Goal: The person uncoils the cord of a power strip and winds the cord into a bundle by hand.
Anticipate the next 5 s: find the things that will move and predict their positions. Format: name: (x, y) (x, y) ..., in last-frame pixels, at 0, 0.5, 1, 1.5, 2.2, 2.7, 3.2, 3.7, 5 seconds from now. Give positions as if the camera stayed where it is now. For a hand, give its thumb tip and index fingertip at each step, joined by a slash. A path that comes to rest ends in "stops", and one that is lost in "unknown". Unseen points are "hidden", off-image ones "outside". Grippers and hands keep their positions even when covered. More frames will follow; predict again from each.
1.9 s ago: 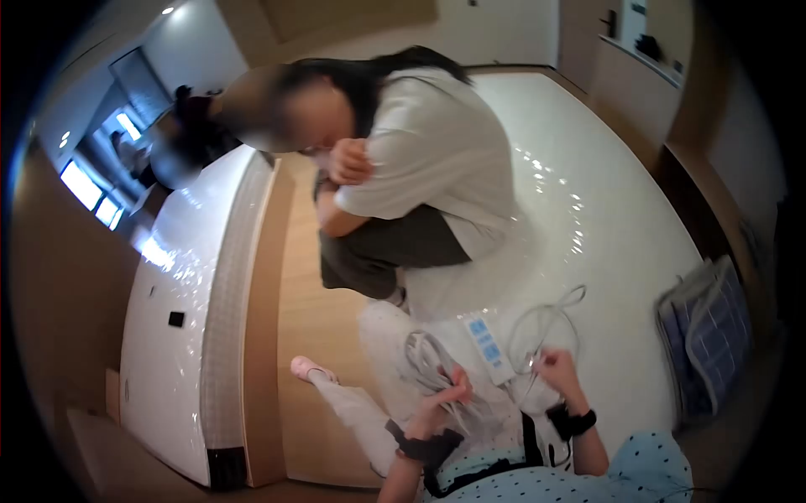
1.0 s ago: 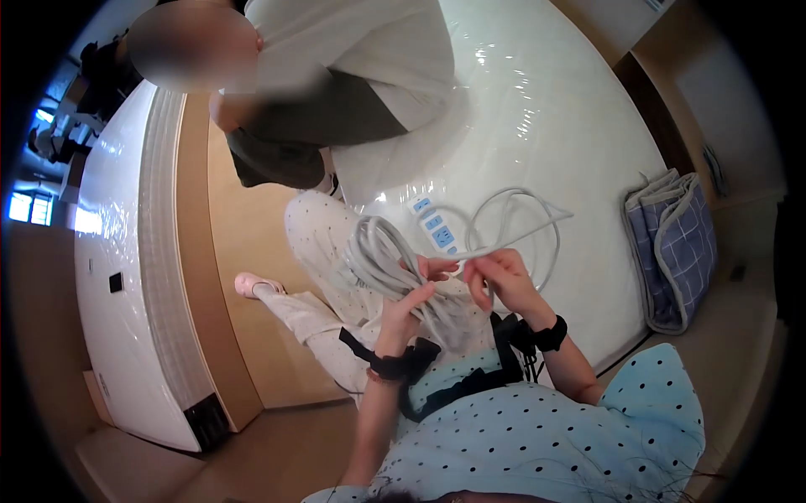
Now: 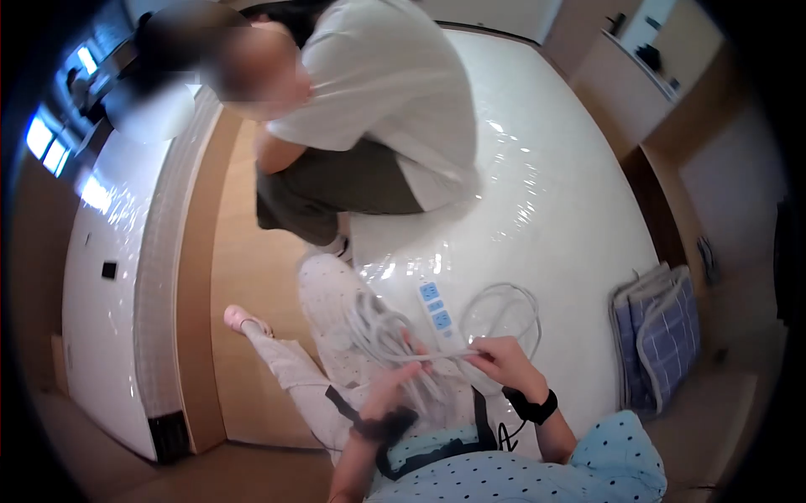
grey power cord with plug: (395, 346) (384, 350) (382, 358) (392, 347) (352, 350) (293, 352) (303, 353) (316, 356) (346, 352)
left hand: (419, 366)/(415, 340) (401, 359)/(397, 336) (401, 366)/(396, 343) (405, 347)/(401, 335) (354, 340)/(358, 324) (277, 340)/(278, 324) (301, 342)/(295, 327) (326, 352)/(319, 329) (351, 342)/(352, 324)
right hand: (468, 363)/(473, 356) (477, 334)/(486, 326) (515, 313)/(521, 310) (520, 343)/(512, 342) (534, 309)/(545, 298) (561, 313)/(552, 324) (584, 315)/(591, 307) (487, 318)/(486, 320) (518, 316)/(470, 316)

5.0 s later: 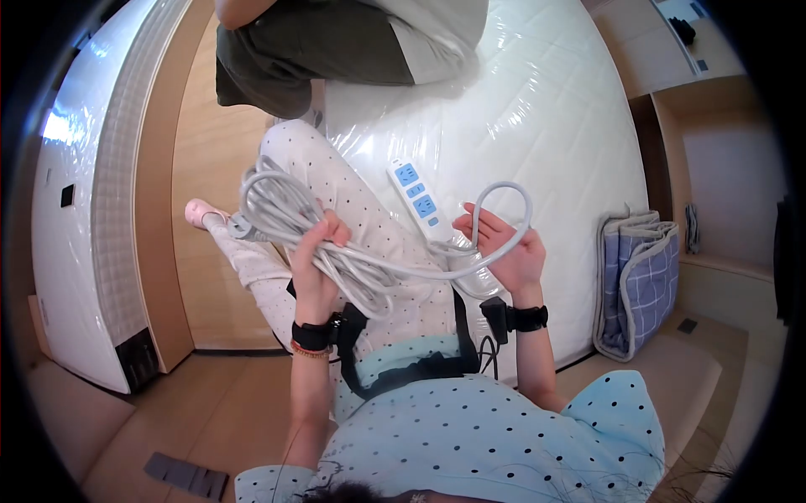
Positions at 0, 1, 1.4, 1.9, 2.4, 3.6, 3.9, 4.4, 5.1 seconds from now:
grey power cord with plug: (315, 239) (427, 233) (431, 245) (358, 239) (348, 235) (361, 241) (305, 253) (280, 260) (281, 260)
left hand: (321, 225)/(323, 203) (436, 288)/(434, 239) (431, 284)/(418, 232) (399, 262)/(384, 219) (380, 254)/(367, 204) (378, 254)/(392, 201) (310, 264)/(319, 214) (278, 260)/(282, 220) (289, 256)/(286, 221)
right hand: (532, 214)/(469, 206) (411, 271)/(436, 197) (398, 294)/(424, 208) (440, 260)/(438, 245) (482, 233)/(482, 228) (483, 258)/(472, 262) (519, 217)/(515, 217) (492, 208)/(488, 210) (530, 217)/(524, 219)

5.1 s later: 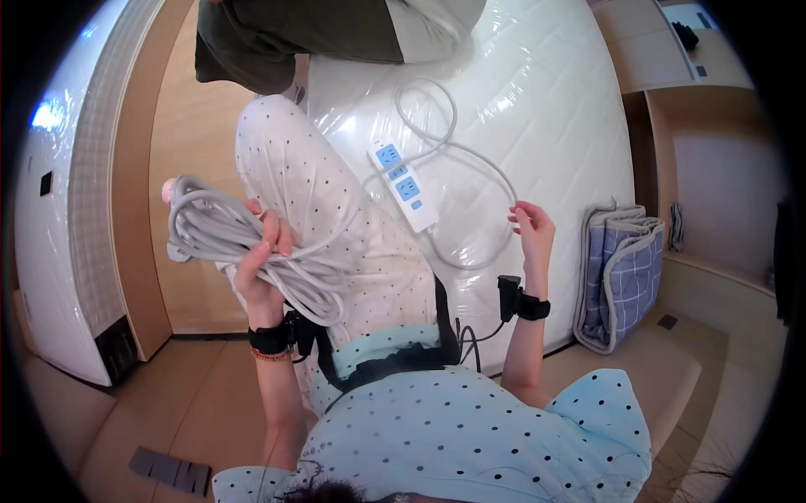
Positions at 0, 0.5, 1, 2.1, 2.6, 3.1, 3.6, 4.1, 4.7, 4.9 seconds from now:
white power strip with blue sockets: (402, 182) (401, 179) (498, 212) (492, 219) stops
grey power cord with plug: (256, 248) (261, 252) (241, 251) (358, 241) (348, 253) (333, 233) (341, 215) (344, 212) (361, 221) (362, 223)
left hand: (263, 246)/(260, 207) (264, 260)/(266, 215) (235, 254)/(237, 208) (376, 250)/(375, 214) (366, 306)/(386, 257) (366, 268)/(368, 218) (355, 208)/(358, 174) (354, 212)/(362, 177) (366, 219)/(387, 191) (371, 217)/(387, 190)
right hand: (519, 206)/(513, 208) (405, 223)/(426, 196) (529, 226)/(542, 211) (375, 234)/(369, 182) (447, 190)/(457, 140) (412, 234)/(417, 224) (388, 246)/(382, 228) (420, 182)/(415, 197) (384, 233)/(375, 190) (378, 237)/(394, 176)

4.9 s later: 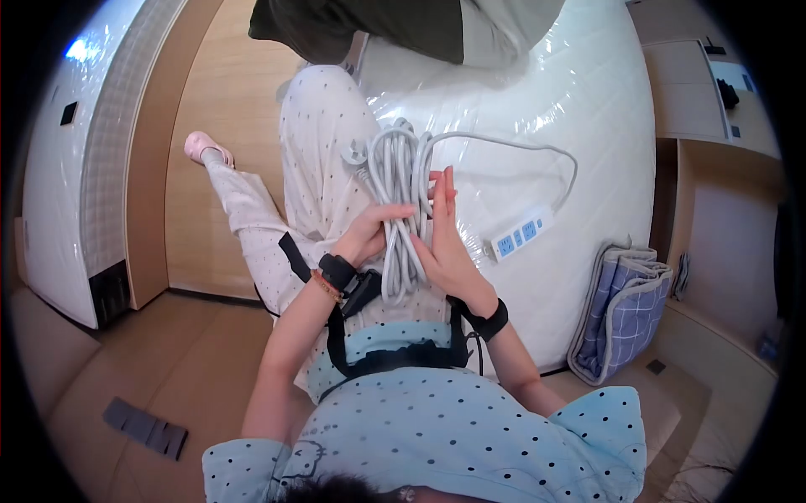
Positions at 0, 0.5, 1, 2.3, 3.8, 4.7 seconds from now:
white power strip with blue sockets: (520, 235) (520, 235) (520, 235) (520, 235) (457, 206) (488, 194)
grey power cord with plug: (401, 211) (399, 211) (403, 231) (381, 199) (401, 208) (457, 187)
left hand: (411, 207)/(428, 185) (409, 217)/(432, 178) (409, 285)/(460, 219) (391, 200)/(407, 168) (420, 206)/(419, 185) (474, 191)/(451, 169)
right hand: (414, 228)/(443, 172) (384, 280)/(433, 210) (542, 202)/(553, 177) (489, 191)/(499, 181) (465, 217)/(472, 198) (515, 194)/(503, 183)

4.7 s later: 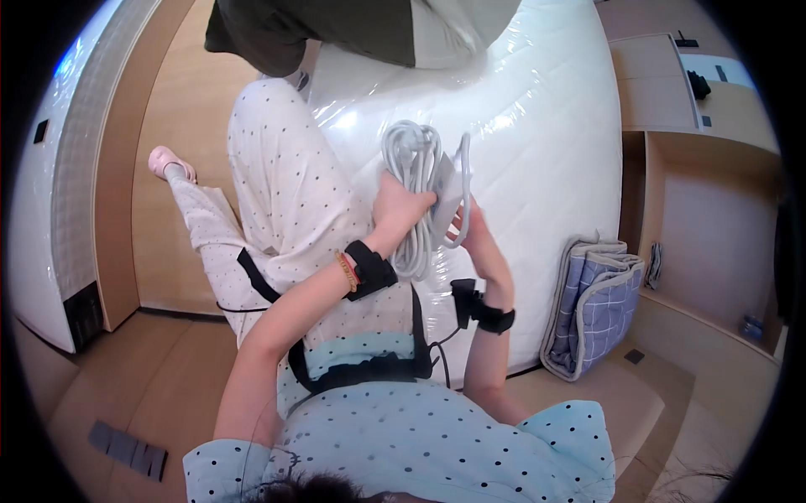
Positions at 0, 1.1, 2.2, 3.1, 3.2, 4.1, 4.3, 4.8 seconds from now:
white power strip with blue sockets: (443, 201) (435, 219) stops
grey power cord with plug: (412, 195) (401, 200) (391, 195) (383, 203) (381, 209) (324, 205) (276, 206) (299, 203)
left hand: (429, 198)/(406, 176) (393, 196)/(399, 181) (337, 220)/(363, 186) (348, 202)/(378, 187) (343, 207)/(382, 191) (308, 222)/(315, 226) (272, 229)/(282, 232) (315, 219)/(322, 223)
right hand: (470, 201)/(460, 188) (445, 204)/(437, 193) (388, 234)/(402, 197) (437, 213)/(427, 200) (436, 208)/(423, 197) (401, 190)/(407, 184) (371, 207)/(394, 202) (522, 214)/(536, 210)

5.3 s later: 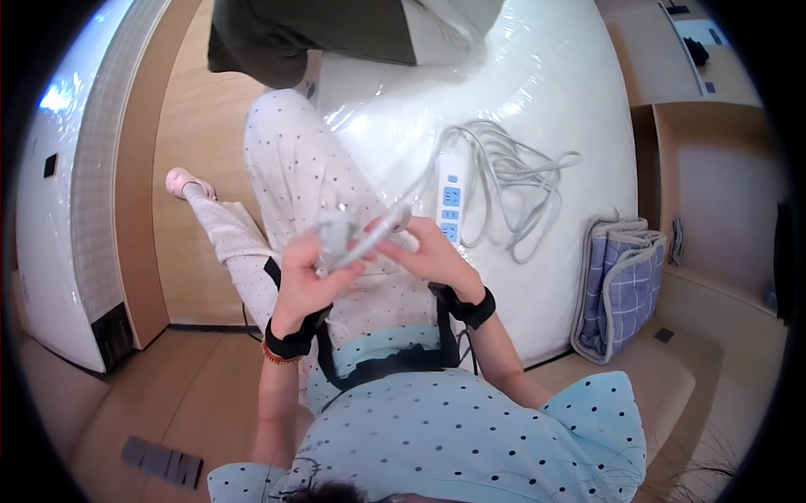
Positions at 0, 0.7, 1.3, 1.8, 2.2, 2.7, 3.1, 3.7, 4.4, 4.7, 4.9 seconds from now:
grey power cord with plug: (359, 241) (304, 226) (252, 244) (332, 212) (354, 225) (308, 224) (345, 228) (336, 229) (347, 219) (328, 227) (302, 218)
left hand: (361, 267)/(362, 256) (283, 191)/(321, 194) (222, 199)/(242, 228) (360, 206)/(360, 199) (380, 220)/(378, 210) (311, 194)/(317, 187) (339, 187)/(358, 176) (326, 205)/(348, 211) (337, 204)/(360, 210) (326, 209)/(339, 232) (305, 195)/(310, 224)
right hand: (384, 245)/(374, 215) (349, 300)/(350, 273) (397, 223)/(392, 215) (365, 274)/(363, 228) (394, 269)/(397, 224) (432, 218)/(421, 210) (392, 257)/(386, 249) (364, 297)/(365, 276) (367, 291)/(362, 284) (371, 284)/(370, 249) (478, 223)/(477, 221)

